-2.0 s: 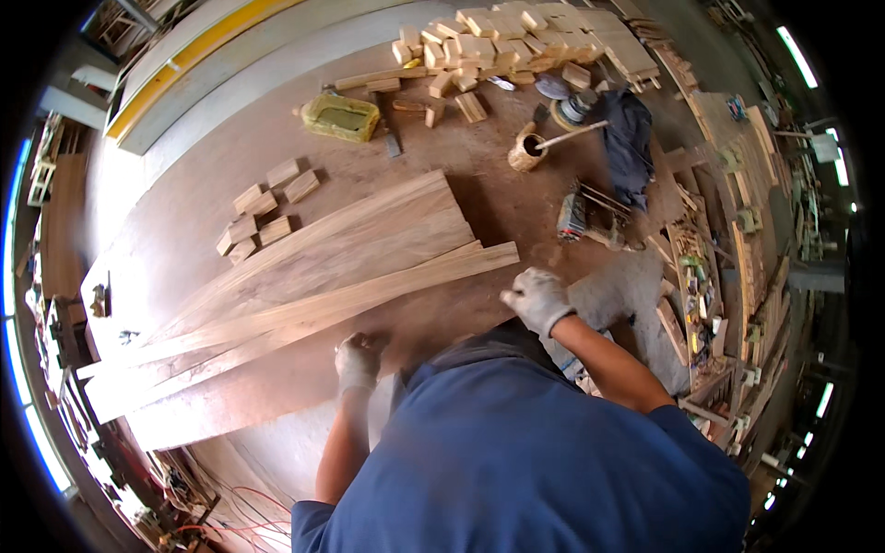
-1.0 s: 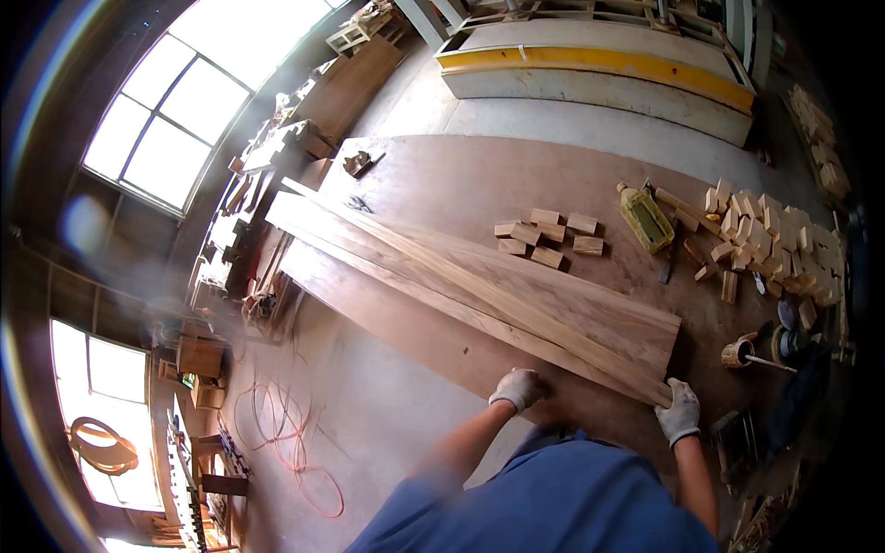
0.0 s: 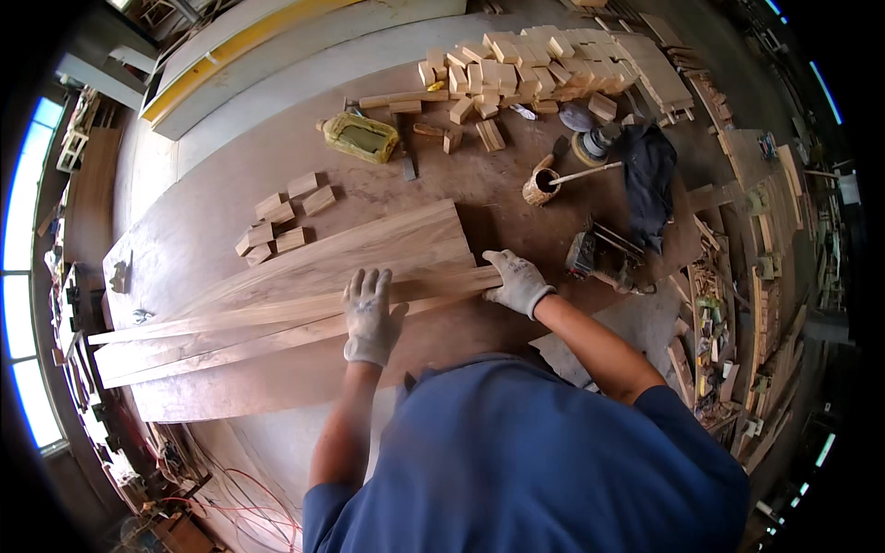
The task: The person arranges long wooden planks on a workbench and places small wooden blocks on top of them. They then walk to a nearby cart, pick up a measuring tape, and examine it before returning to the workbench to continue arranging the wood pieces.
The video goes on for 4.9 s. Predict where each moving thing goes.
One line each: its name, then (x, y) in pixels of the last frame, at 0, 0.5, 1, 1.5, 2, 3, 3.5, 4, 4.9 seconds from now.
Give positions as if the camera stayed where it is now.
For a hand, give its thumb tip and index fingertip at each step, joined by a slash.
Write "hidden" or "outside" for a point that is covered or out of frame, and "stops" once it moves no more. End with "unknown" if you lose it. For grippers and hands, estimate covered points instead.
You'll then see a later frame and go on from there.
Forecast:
small wooden block: (318, 200) (318, 200) (318, 200) (318, 200) (322, 202) (350, 204) (454, 259) (462, 258) (472, 292)
left hand: (400, 305)/(388, 274) (396, 293)/(391, 270) (393, 298)/(378, 264) (374, 255)/(353, 235) (319, 220)/(309, 203) (343, 224)/(368, 202) (458, 290)/(440, 249) (454, 294)/(438, 252) (486, 316)/(479, 273)
right hand: (490, 294)/(490, 258) (483, 285)/(488, 255) (481, 290)/(495, 254) (512, 333)/(524, 288) (514, 338)/(528, 290) (512, 333)/(524, 288) (468, 259)/(467, 252) (491, 251)/(480, 255) (497, 293)/(477, 301)

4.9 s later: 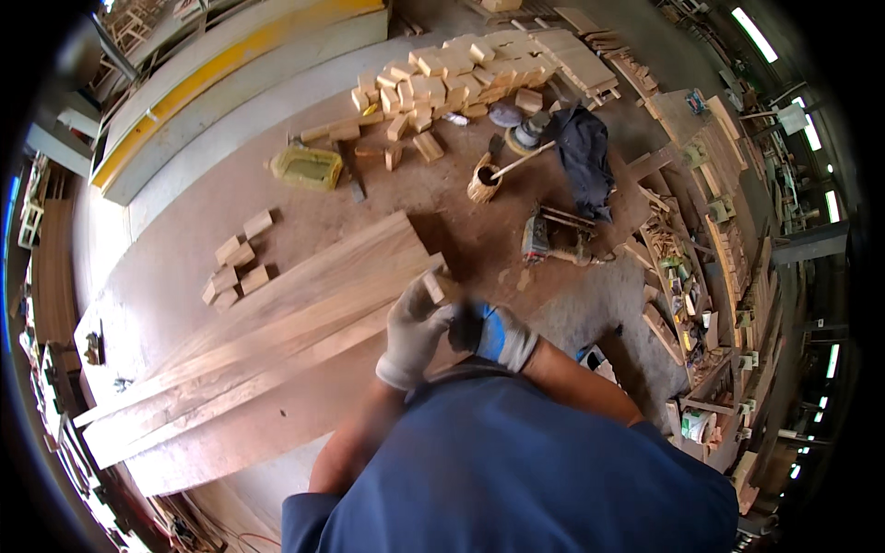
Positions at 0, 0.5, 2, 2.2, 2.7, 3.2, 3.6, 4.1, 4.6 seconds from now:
small wooden block: (438, 288) (446, 277) (458, 262) (462, 254) (458, 254) (447, 237) (445, 246) (448, 252) (448, 257)
thin wooden glue stick: (523, 160) (517, 165) (526, 157) (525, 162) (527, 158) (516, 168) (508, 170) (497, 163) (499, 160)
left hand: (457, 309)/(441, 272) (440, 281)/(440, 276) (435, 262)/(447, 261) (439, 253)/(455, 257) (441, 261)/(451, 260) (437, 240)/(443, 238) (431, 247)/(441, 246) (433, 254)/(440, 252) (426, 252)/(441, 253)
right hand: (462, 290)/(444, 302) (508, 172)/(511, 172) (507, 166)/(506, 169) (504, 171)/(503, 178) (516, 168)/(511, 176) (497, 175)/(498, 186) (489, 177)/(490, 183) (477, 172)/(479, 179) (480, 171)/(483, 177)

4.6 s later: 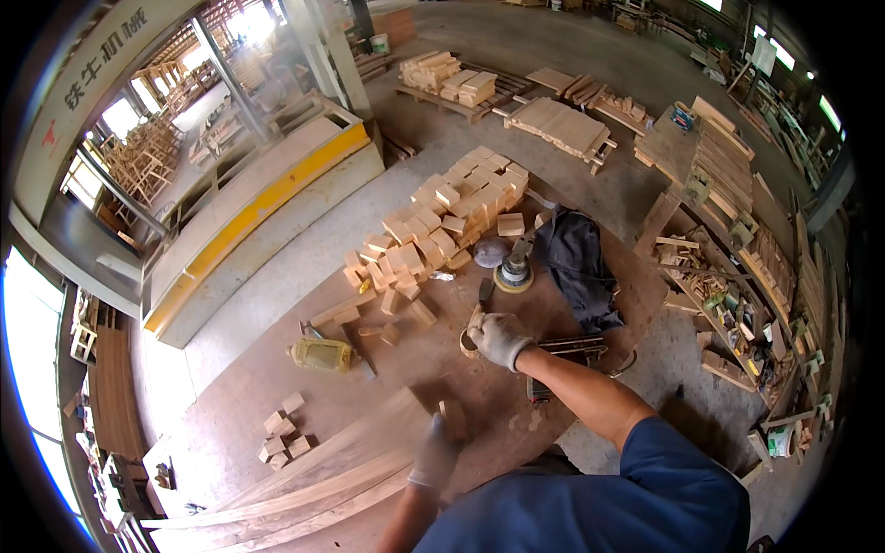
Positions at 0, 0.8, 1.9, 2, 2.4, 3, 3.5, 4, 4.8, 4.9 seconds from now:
thin wooden glue stick: (478, 324) (489, 321) (505, 334) (499, 337) (488, 354) (495, 348) (496, 360) (490, 403) (493, 418) (493, 418)
round glue-crusted cup: (470, 343) (470, 343) (470, 343) (470, 343) (470, 343) (468, 331) (469, 342) (451, 372) (446, 378) (446, 378)
left hand: (435, 416)/(453, 410) (440, 418)/(458, 410) (444, 408)/(462, 406) (444, 408)/(461, 406) (453, 402)/(458, 395) (477, 358)/(451, 328) (483, 350)/(465, 327) (472, 374)/(444, 352) (471, 382)/(440, 353) (471, 382)/(440, 353)
right hand: (471, 329)/(477, 330) (480, 324)/(489, 327) (496, 332)/(495, 327) (491, 336)/(489, 332) (480, 349)/(478, 343) (487, 345)/(486, 339) (490, 358)/(488, 351) (477, 395)/(471, 384) (490, 424)/(480, 414) (490, 424)/(480, 413)

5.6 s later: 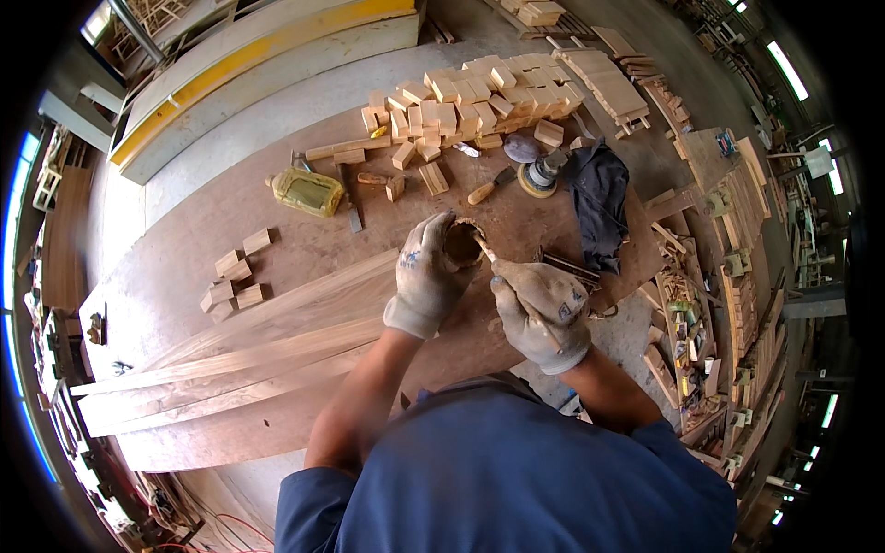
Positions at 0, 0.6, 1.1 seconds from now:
thin wooden glue stick: (519, 293) (507, 278) (527, 282)

